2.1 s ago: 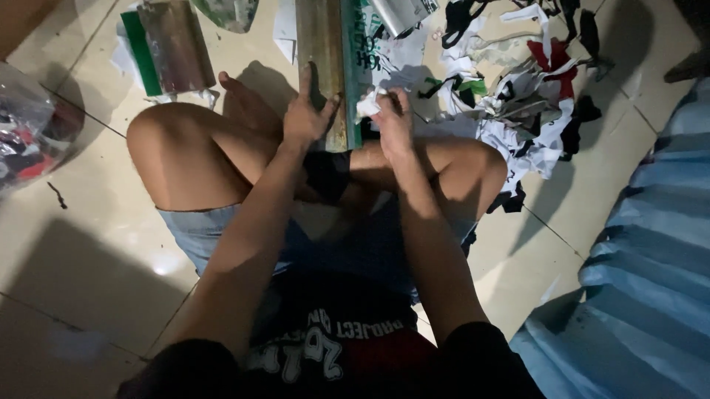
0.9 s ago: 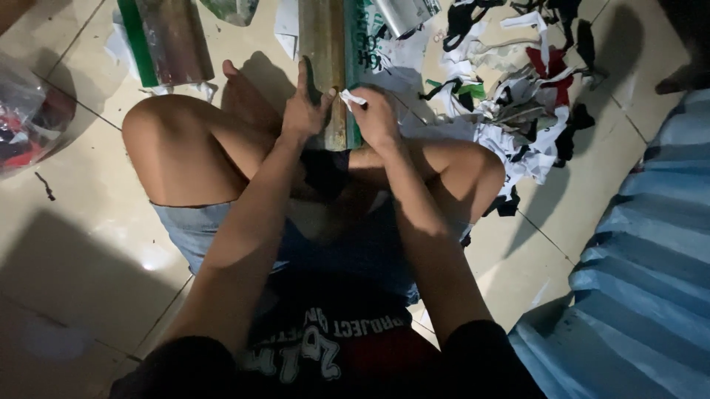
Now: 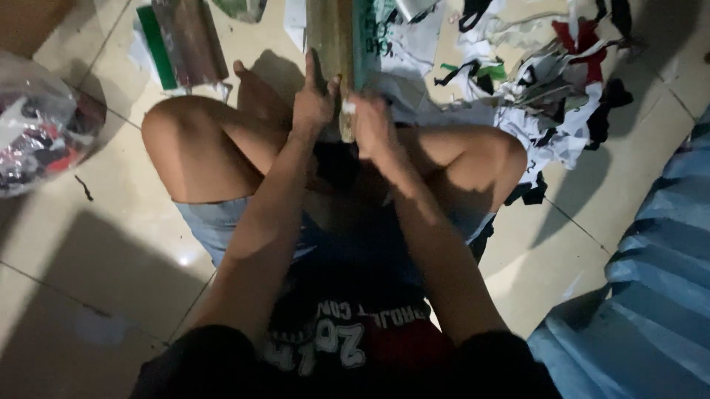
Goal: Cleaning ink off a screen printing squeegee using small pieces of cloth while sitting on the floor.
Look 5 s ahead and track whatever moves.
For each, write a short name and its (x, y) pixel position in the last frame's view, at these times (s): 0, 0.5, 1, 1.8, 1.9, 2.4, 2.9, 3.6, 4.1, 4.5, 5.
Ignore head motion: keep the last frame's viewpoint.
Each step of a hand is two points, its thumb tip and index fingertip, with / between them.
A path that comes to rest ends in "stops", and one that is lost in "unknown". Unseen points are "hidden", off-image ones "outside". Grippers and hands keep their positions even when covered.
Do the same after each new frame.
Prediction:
small white wiping cloth: (348, 106) (353, 93) (364, 95) (353, 75) (350, 67) outside outside (363, 88) (358, 93) (350, 99) (347, 101)
left hand: (337, 77)/(310, 47) (337, 78)/(309, 48) (334, 79)/(309, 51) (337, 64)/(313, 34) (336, 63)/(313, 35) (339, 62)/(317, 35) (335, 65)/(313, 37) (326, 59)/(308, 37) (346, 87)/(342, 74) (341, 95)/(339, 96) (340, 95)/(339, 96)
right hand: (352, 104)/(348, 111) (357, 110)/(353, 106) (367, 101)/(360, 92) (355, 72)/(355, 71) (352, 66)/(353, 65) outside outside (368, 87)/(366, 87) (362, 86)/(361, 91) (359, 86)/(353, 96) (352, 92)/(352, 96)

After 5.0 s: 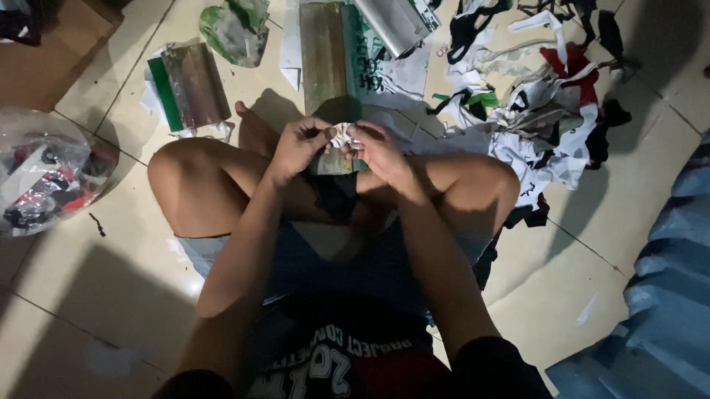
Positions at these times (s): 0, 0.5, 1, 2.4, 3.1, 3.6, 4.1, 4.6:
small white wiping cloth: (342, 135) (339, 129) (337, 128) (358, 150) (339, 139) (340, 140) (341, 139) (394, 82)
left hand: (334, 129)/(334, 131) (326, 122)/(329, 124) (314, 112)/(319, 115) (344, 167)/(350, 157) (341, 136)/(346, 131) (321, 129)/(333, 135) (344, 129)/(338, 114) (322, 105)/(318, 91)
right hand: (346, 126)/(346, 129) (353, 123)/(352, 124) (354, 122)/(355, 119) (371, 108)/(368, 107) (351, 123)/(343, 133) (359, 129)/(355, 128) (350, 124)/(347, 119) (390, 94)/(385, 81)

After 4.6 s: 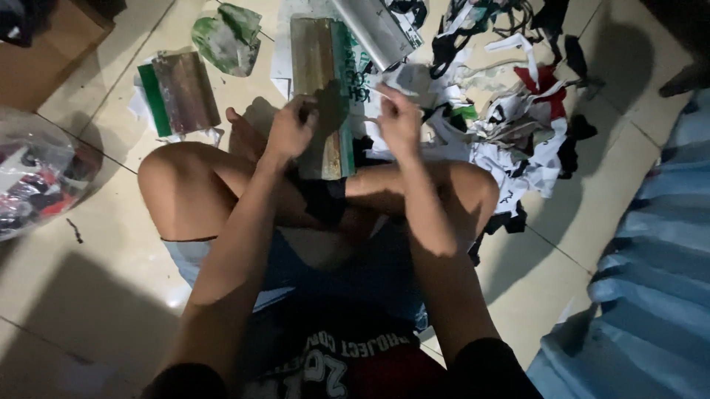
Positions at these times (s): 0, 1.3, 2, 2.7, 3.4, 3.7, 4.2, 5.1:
small white wiping cloth: (383, 91) (333, 109) (331, 117) (339, 126) (368, 114) (335, 101) (332, 111) (334, 149)
left hand: (314, 111)/(311, 98) (312, 116)/(316, 108) (321, 137)/(318, 126) (318, 123)/(299, 97) stops
right hand: (380, 102)/(374, 90) (344, 121)/(348, 117) (332, 124)/(336, 124) (355, 128)/(347, 120) (372, 113)/(369, 103) (338, 101)/(335, 95) (333, 111)/(330, 105) (336, 150)/(332, 149)

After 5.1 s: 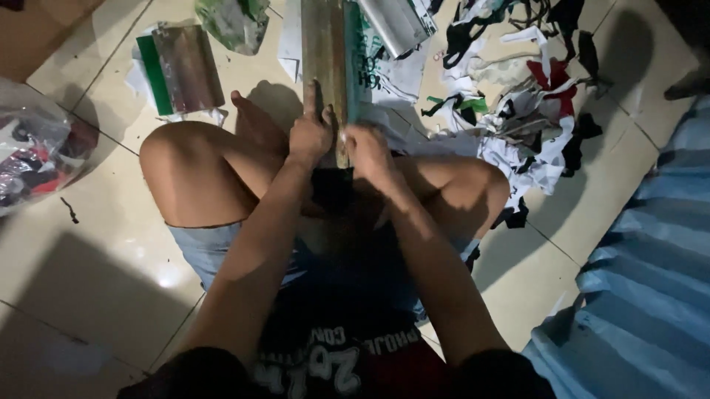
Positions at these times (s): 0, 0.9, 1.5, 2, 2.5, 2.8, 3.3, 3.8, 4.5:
small white wiping cloth: (343, 137) (344, 147) (348, 129) (360, 132) (365, 122) (365, 124) (349, 131) (346, 133) (343, 133)
left hand: (328, 108)/(311, 80) (327, 109)/(310, 83) (331, 113)/(309, 83) (325, 112)/(307, 83) (342, 122)/(308, 89) (350, 135)/(308, 90) (330, 117)/(305, 84) stops
right hand: (345, 139)/(340, 137) (345, 144)/(342, 149) (348, 129)/(344, 124) (362, 127)/(356, 120) (368, 124)/(358, 116) (368, 123)/(358, 116) (352, 136)/(346, 128) (344, 136)/(340, 124) (346, 138)/(341, 134)

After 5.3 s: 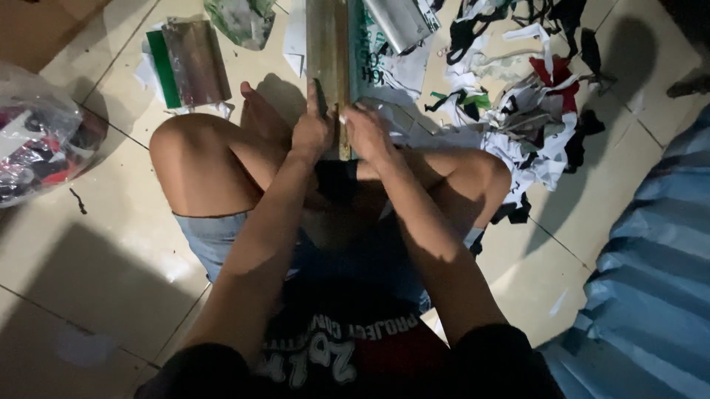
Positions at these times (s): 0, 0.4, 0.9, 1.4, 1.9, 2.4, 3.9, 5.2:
small white wiping cloth: (342, 119) (347, 122) (342, 143) (376, 118) (382, 116) (374, 121) (351, 134) (343, 110)
left hand: (335, 105)/(310, 79) (333, 108)/(311, 78) (333, 106)/(309, 78) (333, 112)/(310, 81) (355, 119)/(315, 82) (355, 120)/(313, 83) (332, 101)/(306, 76) (332, 105)/(305, 79)
right hand: (345, 117)/(340, 117) (354, 125)/(351, 131) (347, 141)/(340, 139) (378, 116)/(371, 108) (379, 112)/(380, 106) (369, 119)/(369, 111) (354, 136)/(350, 134) (341, 114)/(342, 111)

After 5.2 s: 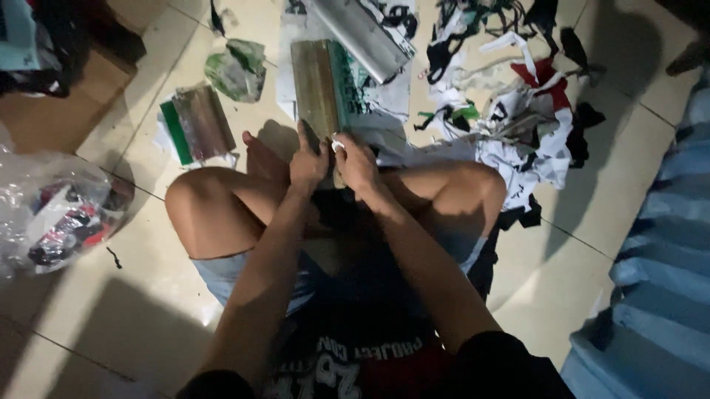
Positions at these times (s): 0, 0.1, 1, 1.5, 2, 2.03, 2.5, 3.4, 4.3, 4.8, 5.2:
long wooden squeegee with green blade: (322, 113) (322, 110) (322, 46) (307, 88) (334, 85) (333, 87) (329, 81) (312, 82) (329, 104) (325, 96) (323, 93)
small white wiping cloth: (336, 143) (336, 140) (344, 107) (341, 136) (352, 67) (350, 65) (339, 38) (321, 19) (368, 75) (376, 93) (365, 64)
left hand: (325, 140)/(298, 121) (325, 140)/(297, 122) (305, 70)/(302, 74) (274, 17)/(269, 19) (326, 20)/(307, 35) (325, 19)/(306, 33) (318, 20)/(304, 43) (294, 23)/(284, 45) (305, 45)/(288, 45) (283, 47)/(290, 64) (309, 86)/(294, 78)
right hand: (334, 146)/(335, 143) (333, 142)/(338, 149) (344, 113)/(348, 105) (344, 135)/(343, 128) (356, 67)/(358, 56) (353, 62)/(356, 51) (342, 41)/(339, 43) (328, 29)/(327, 29) (375, 60)/(378, 57) (382, 71)/(378, 69) (375, 59)/(373, 57)

